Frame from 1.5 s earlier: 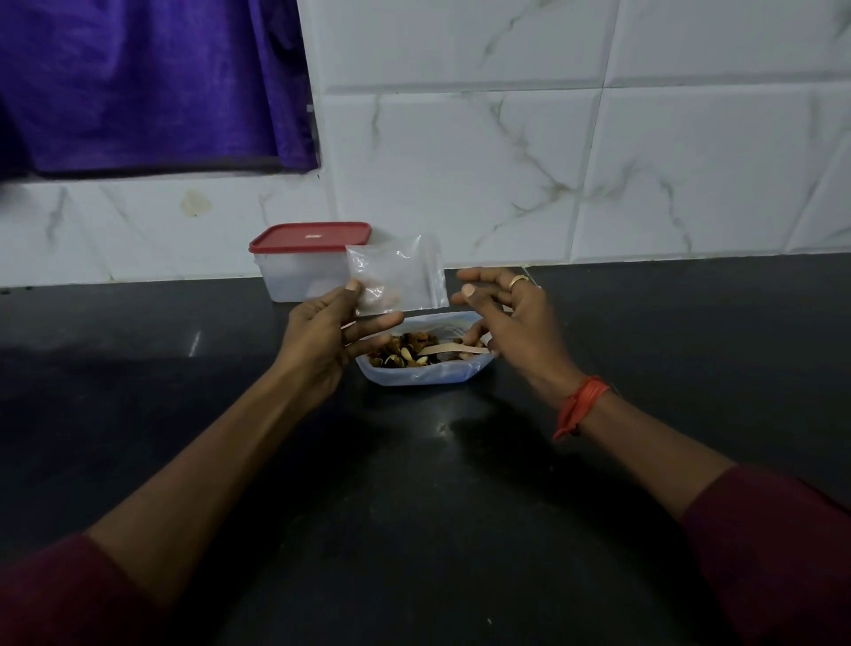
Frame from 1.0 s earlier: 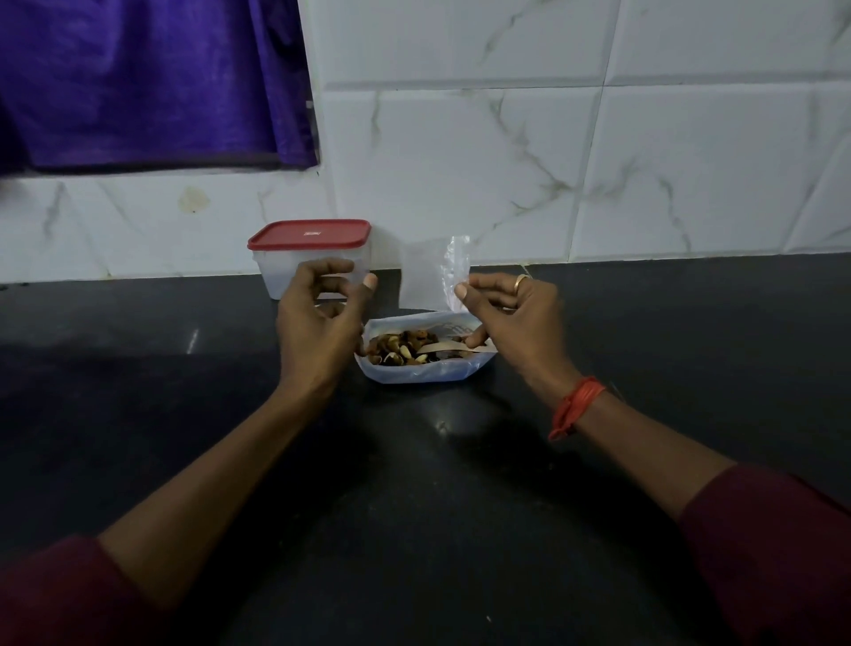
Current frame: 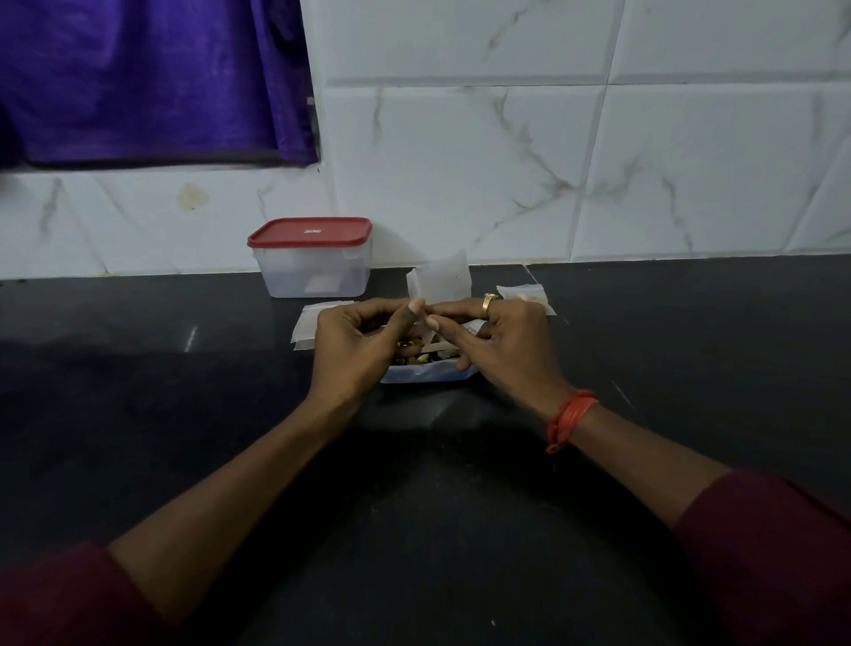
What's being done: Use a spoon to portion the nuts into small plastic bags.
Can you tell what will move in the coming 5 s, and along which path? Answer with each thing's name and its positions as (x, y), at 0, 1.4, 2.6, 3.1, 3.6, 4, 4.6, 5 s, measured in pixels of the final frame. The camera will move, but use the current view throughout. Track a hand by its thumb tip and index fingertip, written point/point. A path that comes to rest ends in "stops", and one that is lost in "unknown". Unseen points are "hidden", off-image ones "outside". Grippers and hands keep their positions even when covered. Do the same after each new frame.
small clear zip bag: (440, 281) (432, 323) (389, 310) (377, 317) (374, 307) (372, 306) (375, 317) (380, 323)
small wooden spoon: (440, 346) (440, 346) (440, 346) (470, 316) (464, 324) (453, 326) stops
left hand: (415, 309)/(421, 305) (441, 333)/(432, 337) (415, 339)/(388, 271) (406, 335)/(390, 287) (397, 321)/(379, 277) (393, 319)/(375, 274) (402, 335)/(389, 290) (405, 344)/(398, 294)
right hand: (433, 317)/(433, 299) (445, 325)/(436, 323) (480, 303)/(472, 304) (477, 320)/(473, 311) (464, 337)/(456, 323) (447, 341)/(440, 327) (462, 319)/(457, 315) (461, 324)/(455, 333)

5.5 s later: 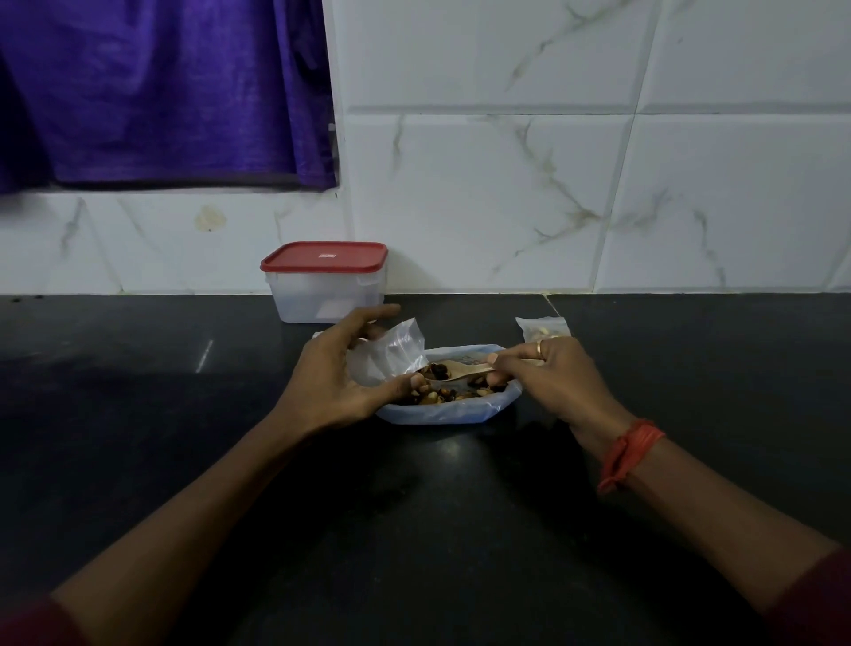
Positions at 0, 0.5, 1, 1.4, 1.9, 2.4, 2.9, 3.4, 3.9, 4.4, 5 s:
small clear zip bag: (387, 353) (393, 359) (390, 358) (363, 336) (380, 338) (387, 343) (389, 363) (395, 361) (358, 328) (373, 338) (382, 351)
small wooden spoon: (472, 369) (476, 346) (454, 334) (492, 337) (481, 375) (478, 378) (488, 341) (440, 345) (478, 350) (457, 374) (490, 355)
left hand: (416, 379)/(400, 309) (427, 385)/(406, 325) (425, 376)/(412, 322) (380, 321)/(368, 302) (397, 340)/(383, 299) (417, 358)/(396, 310) (422, 380)/(405, 326) (425, 377)/(411, 323) (377, 316)/(355, 291) (396, 335)/(375, 301) (408, 363)/(393, 314)
right hand: (492, 356)/(486, 367) (499, 332)/(492, 342) (472, 338)/(464, 316) (506, 325)/(497, 321) (489, 355)/(485, 356) (488, 361)/(480, 366) (511, 324)/(502, 326) (465, 348)/(454, 328) (494, 343)/(481, 334) (483, 369)/(465, 364) (499, 356)/(492, 344)

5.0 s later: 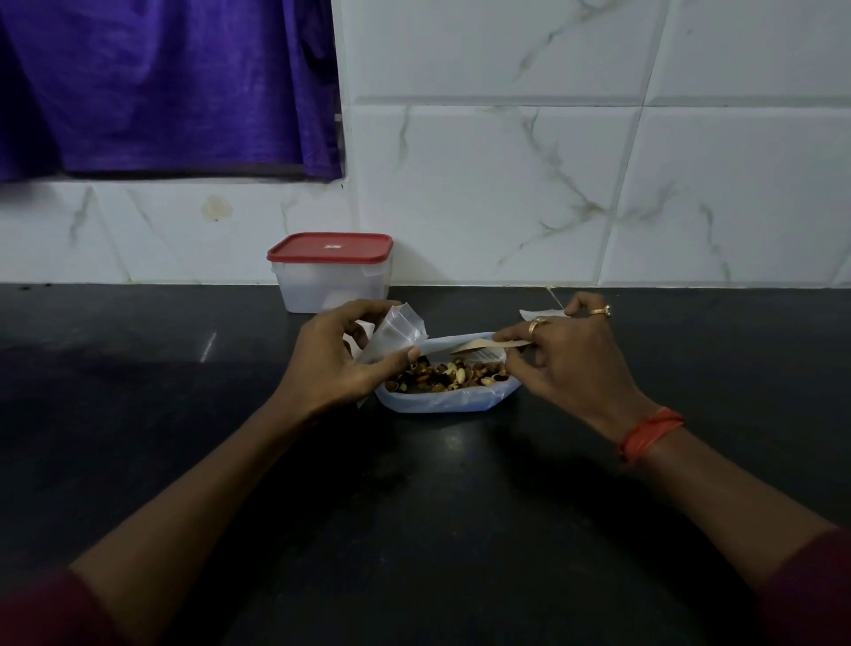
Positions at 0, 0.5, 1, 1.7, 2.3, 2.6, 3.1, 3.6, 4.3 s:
small clear zip bag: (388, 340) (389, 339) (392, 339) (399, 350) (396, 347) (396, 347) (397, 348) (411, 359) (395, 355)
small wooden spoon: (495, 345) (490, 356) (478, 364) (501, 342) (507, 352) (504, 358) (512, 351) (489, 343) (480, 316)
left hand: (414, 352)/(399, 304) (412, 351)/(400, 305) (417, 354)/(405, 308) (427, 370)/(413, 314) (422, 363)/(410, 310) (425, 365)/(411, 313) (425, 366)/(412, 312) (442, 378)/(431, 320) (425, 361)/(415, 313)
right hand: (503, 346)/(497, 334) (496, 354)/(493, 344) (486, 356)/(479, 353) (522, 323)/(517, 327) (510, 332)/(511, 340) (498, 346)/(499, 348) (524, 330)/(523, 334) (501, 325)/(493, 330) (496, 312)/(490, 302)

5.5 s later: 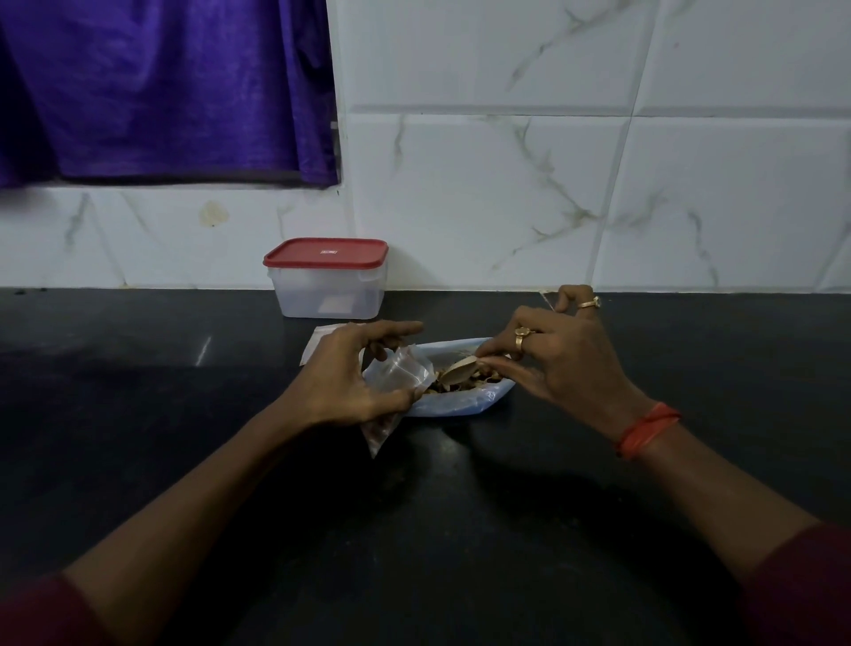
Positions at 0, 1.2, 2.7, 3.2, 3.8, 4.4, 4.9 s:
small clear zip bag: (392, 389) (411, 392) (349, 332) (368, 375) (377, 391) stops
small wooden spoon: (471, 362) (484, 345) (478, 366) (470, 376) (473, 365) (453, 357) (454, 337)
left hand: (417, 392)/(421, 324) (435, 408)/(425, 326) (368, 340)/(351, 272) (384, 379)/(382, 344) (401, 388)/(397, 355) (411, 388)/(398, 351) (412, 381)/(395, 353)
right hand: (482, 354)/(483, 343) (494, 330)/(495, 328) (496, 353)/(488, 365) (483, 362)/(473, 361) (498, 351)/(494, 366) (459, 345)/(452, 343) (472, 337)/(458, 325)

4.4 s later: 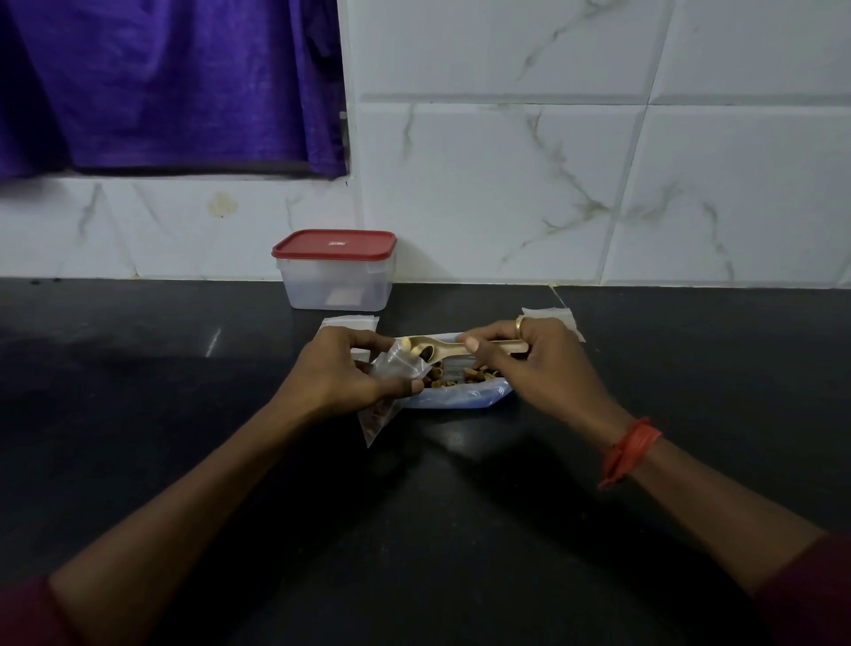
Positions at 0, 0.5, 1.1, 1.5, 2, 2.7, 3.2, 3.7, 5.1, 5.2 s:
small clear zip bag: (388, 386) (388, 379) (386, 378) (385, 378) (387, 380) (388, 385) (390, 386) (394, 380) (449, 362) (444, 363)
small wooden spoon: (461, 349) (462, 329) (460, 353) (470, 364) (472, 369) (479, 349) (443, 339) (465, 360) (497, 374) (497, 374)
left hand: (419, 380)/(405, 343) (420, 372)/(403, 345) (408, 368)/(396, 344) (410, 369)/(397, 343) (410, 370)/(398, 341) (418, 373)/(396, 341) (418, 372)/(395, 340) (420, 368)/(401, 332) (458, 408)/(463, 389) (458, 407)/(463, 391)
right hand: (468, 337)/(461, 335) (481, 329)/(467, 317) (478, 361)/(465, 345) (492, 349)/(473, 347) (498, 354)/(494, 385) (513, 335)/(507, 364) (464, 338)/(448, 319) (482, 357)/(473, 347) (485, 320)/(474, 319) (479, 320)/(468, 309)

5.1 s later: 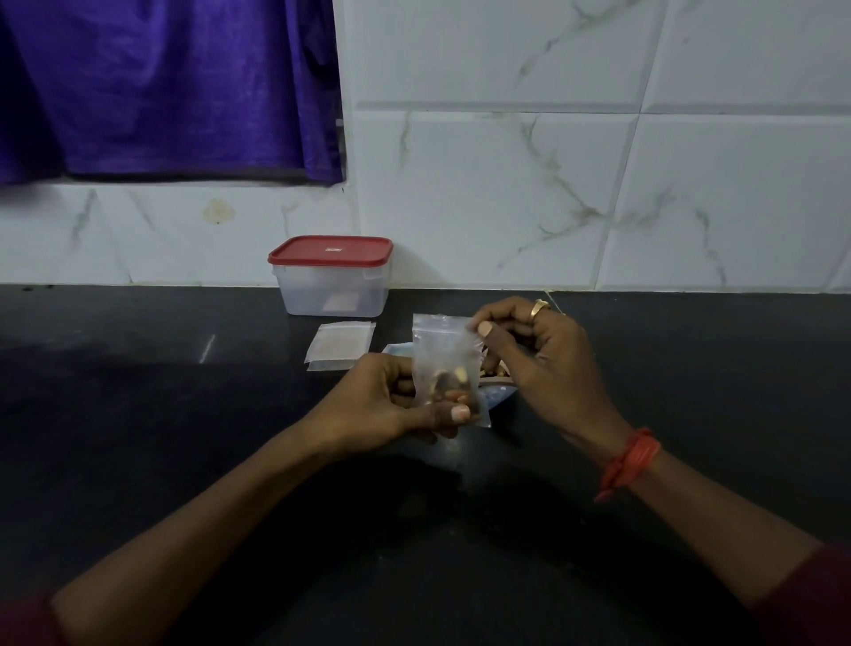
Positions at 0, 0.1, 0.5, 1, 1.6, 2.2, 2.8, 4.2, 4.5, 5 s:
small clear zip bag: (447, 369) (442, 370) (420, 348) (421, 350) (431, 351) (436, 360) (439, 384) (434, 382) (434, 380) (429, 373)
left hand: (456, 415)/(461, 395) (456, 414)/(461, 398) (441, 393)/(444, 378) (437, 390)/(438, 373) (430, 377)/(431, 366) (431, 375)/(431, 371) (414, 352)/(416, 353) (413, 345)/(411, 344) (414, 343)/(412, 342) (408, 338)/(406, 338)
right hand: (482, 327)/(472, 325) (476, 327)/(465, 316) (459, 342)/(452, 330) (448, 381)/(442, 351) (454, 358)/(448, 352) (457, 352)/(453, 359) (461, 359)/(458, 355) (461, 360)/(467, 357) (458, 357)/(467, 352) (470, 356)/(475, 353)

